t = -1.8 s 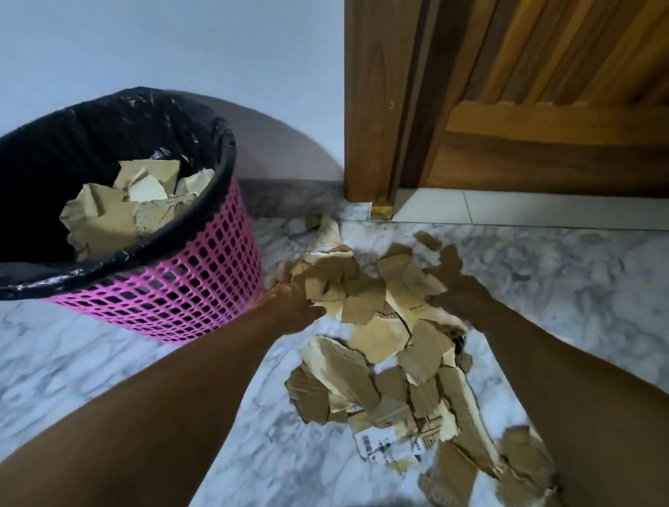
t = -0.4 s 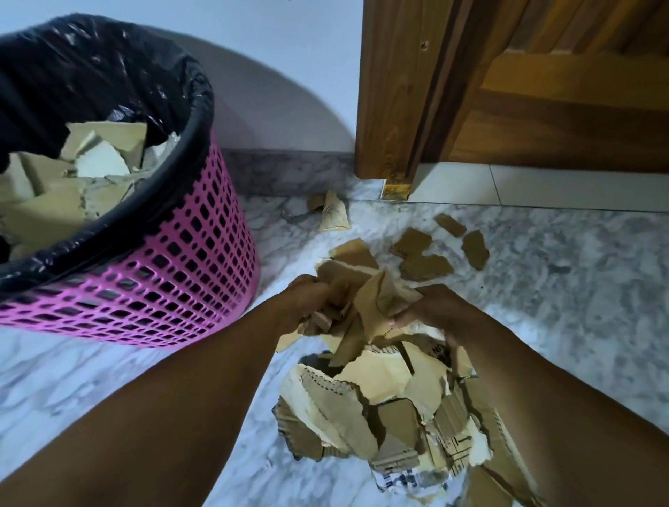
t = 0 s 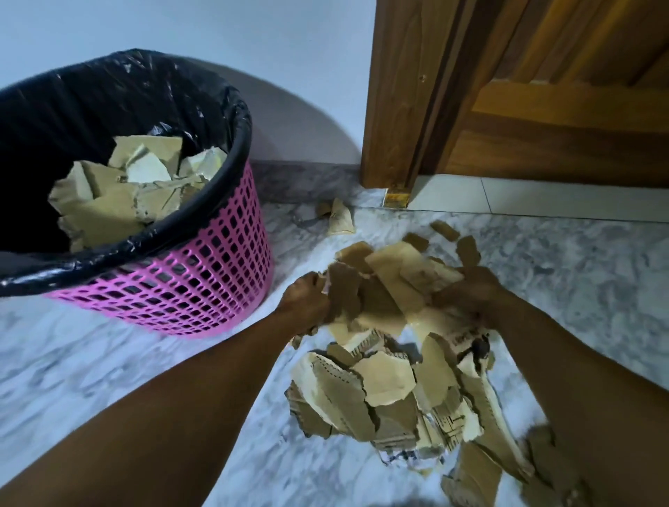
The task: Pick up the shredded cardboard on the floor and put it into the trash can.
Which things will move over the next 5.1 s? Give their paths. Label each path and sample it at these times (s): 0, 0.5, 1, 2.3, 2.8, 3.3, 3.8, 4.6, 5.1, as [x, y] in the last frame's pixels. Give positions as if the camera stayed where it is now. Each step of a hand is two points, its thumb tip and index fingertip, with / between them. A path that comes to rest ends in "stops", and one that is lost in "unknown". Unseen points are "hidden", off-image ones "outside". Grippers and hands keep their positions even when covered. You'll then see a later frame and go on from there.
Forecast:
bunch of torn cardboard scraps: [350, 385] [341, 373] [335, 355] outside [8, 165] [52, 195] hidden hidden hidden
bunch of cardboard scraps with black lettering: [423, 287] [440, 343] [417, 351] [185, 12] [155, 173] [191, 208] [177, 183] stops
left hand: [326, 289]/[324, 287] [340, 350]/[287, 352] [347, 366]/[314, 363] outside [62, 176]/outside [112, 254]/[125, 192] [171, 94]/[201, 95] [346, 290]/[353, 216] [339, 279]/[352, 215]
right hand: [427, 303]/[436, 283] [446, 350]/[449, 328] [413, 366]/[420, 344] outside [144, 125]/[180, 92] [178, 214]/[189, 183] [266, 98]/[262, 95] [429, 280]/[455, 219] [413, 276]/[423, 220]

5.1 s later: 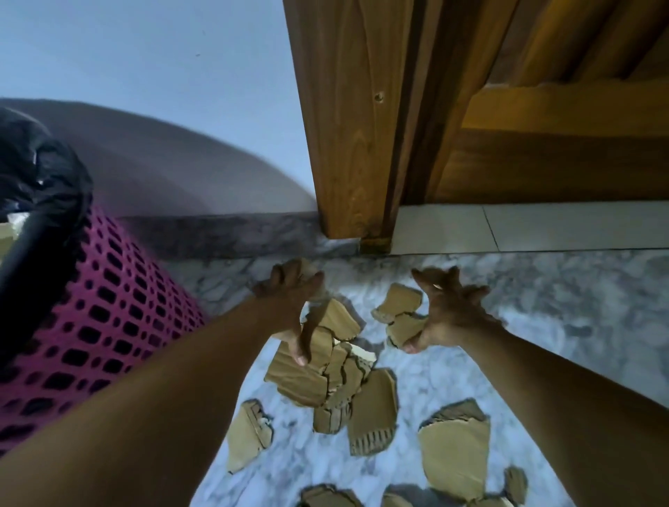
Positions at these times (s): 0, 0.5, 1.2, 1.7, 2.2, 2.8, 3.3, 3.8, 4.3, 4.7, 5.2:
bunch of small brown cardboard scraps: [319, 361] [329, 405] [319, 497] outside [272, 428] [273, 443] [266, 383] outside outside stops
bunch of flat brown cardboard scraps: [406, 316] [394, 363] [444, 501] outside [398, 418] [377, 417] [416, 373] [30, 87] outside stops
left hand: [304, 365]/[320, 270] [315, 417]/[321, 362] outside/[302, 471] outside/[309, 478] [258, 437]/[248, 409] [273, 466]/[271, 419] [243, 444]/[254, 355] unknown
right hand: [403, 351]/[412, 268] [406, 378]/[377, 332] [433, 470]/[447, 467] outside/[429, 504] [377, 413]/[392, 367] [352, 416]/[365, 367] [390, 365]/[400, 336] unknown

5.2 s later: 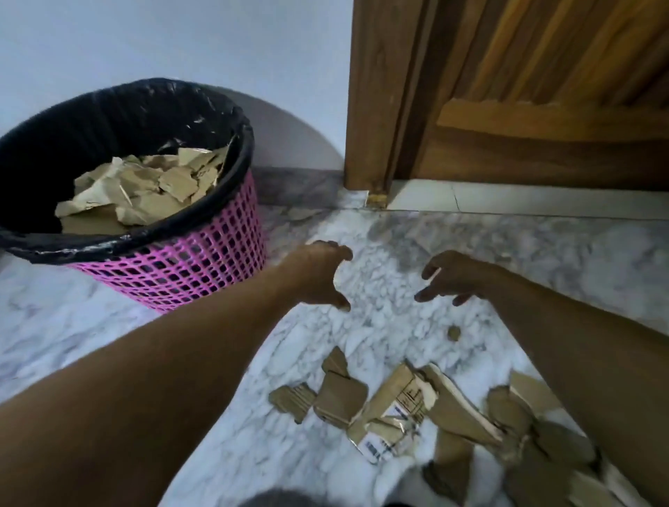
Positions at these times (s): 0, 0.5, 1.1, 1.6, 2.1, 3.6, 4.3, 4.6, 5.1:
cardboard scraps with white barcode label: [389, 413] [389, 413] [389, 413] [389, 413] [389, 413] [416, 352] [503, 428] [495, 425] [482, 381]
bunch of long cardboard scraps: [460, 408] [460, 408] [460, 408] [440, 373] [435, 422] [502, 439] outside outside [571, 490]
left hand: [352, 307]/[351, 252] [283, 410]/[346, 350] [308, 388]/[338, 355] [355, 370]/[349, 343] [346, 303]/[338, 302] [413, 367]/[404, 331] [509, 462]/[511, 408] [500, 458]/[495, 402] [514, 426]/[503, 376]
right hand: [416, 297]/[428, 281] [411, 402]/[436, 321] [406, 387]/[435, 321] [438, 361]/[440, 343] [475, 387]/[476, 377] [496, 438]/[526, 419] outside outside outside/[618, 491]

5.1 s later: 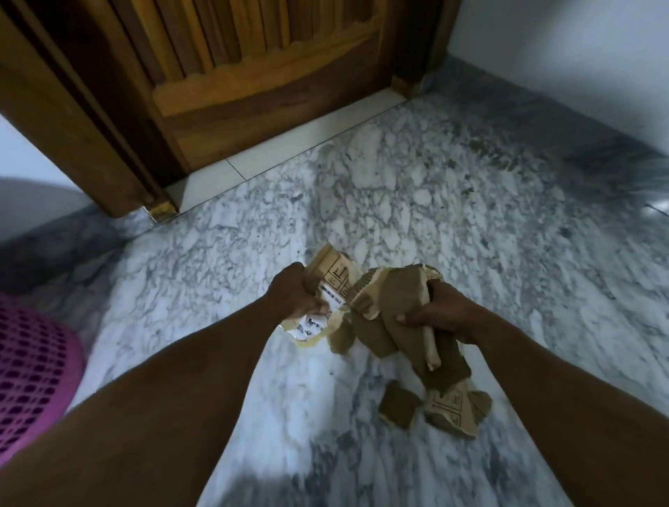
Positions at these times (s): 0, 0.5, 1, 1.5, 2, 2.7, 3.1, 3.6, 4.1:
pink trash can with black liner: [33, 371] [33, 371] [33, 371] outside [63, 284] [232, 228] [207, 214] stops
cardboard scraps with white barcode label: [322, 295] [114, 197] outside [172, 216] stops
bunch of long cardboard scraps: [406, 319] [255, 211] outside [239, 204] stops
cardboard scraps with printed symbol: [456, 410] [456, 410] [456, 410] [456, 410] [456, 410] [456, 410] [456, 410] [460, 409] [447, 397]
left hand: [330, 309]/[310, 281] [48, 222]/[21, 189] outside outside outside [118, 216]/[78, 212] [349, 237]/[332, 201] [413, 406]/[418, 373] [399, 409]/[397, 387]
right hand: [396, 321]/[404, 299] [178, 209]/[197, 176] outside outside [67, 242]/[59, 234] [309, 183]/[317, 204] [422, 260]/[429, 272] [472, 404]/[493, 404] [443, 401]/[461, 386]

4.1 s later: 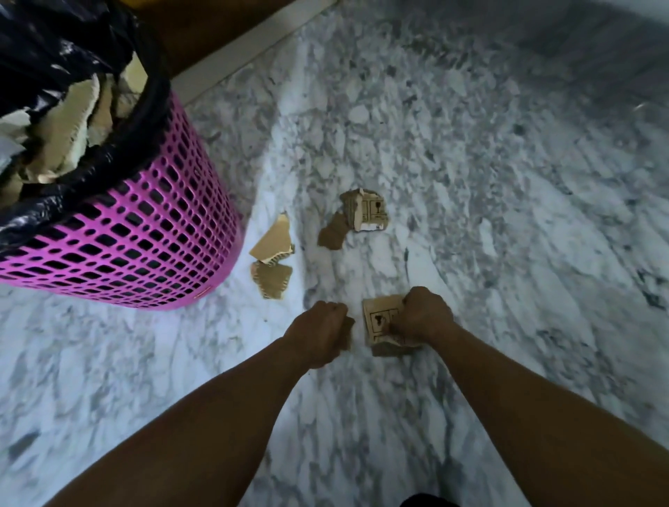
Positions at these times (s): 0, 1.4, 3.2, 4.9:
cardboard scraps with printed symbol: [389, 324] [334, 255] [345, 134] [108, 214]
few small plain cardboard scraps: [344, 332] [291, 258] [277, 142] hidden
left hand: [340, 345]/[337, 323] [276, 254]/[273, 233] [264, 172]/[263, 152] [74, 239]/[49, 152]
right hand: [386, 329]/[406, 312] [331, 248]/[336, 236] [336, 128]/[351, 118] [117, 173]/[115, 148]

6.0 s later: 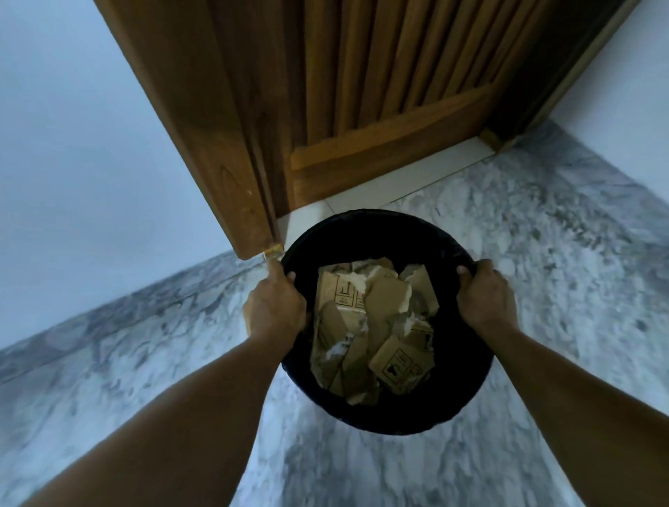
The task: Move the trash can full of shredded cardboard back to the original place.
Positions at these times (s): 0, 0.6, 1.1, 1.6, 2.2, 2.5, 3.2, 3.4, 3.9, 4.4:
pink trash can with black liner: [382, 321] [391, 319] [393, 312] [397, 317] outside hidden hidden hidden hidden hidden
left hand: [287, 270]/[276, 271] [285, 273]/[267, 282] [286, 274]/[265, 284] [294, 263]/[268, 287] [360, 184]/[321, 234] unknown
right hand: [464, 267]/[474, 276] [467, 260]/[474, 275] [465, 261]/[477, 275] [465, 297]/[485, 293] outside unknown

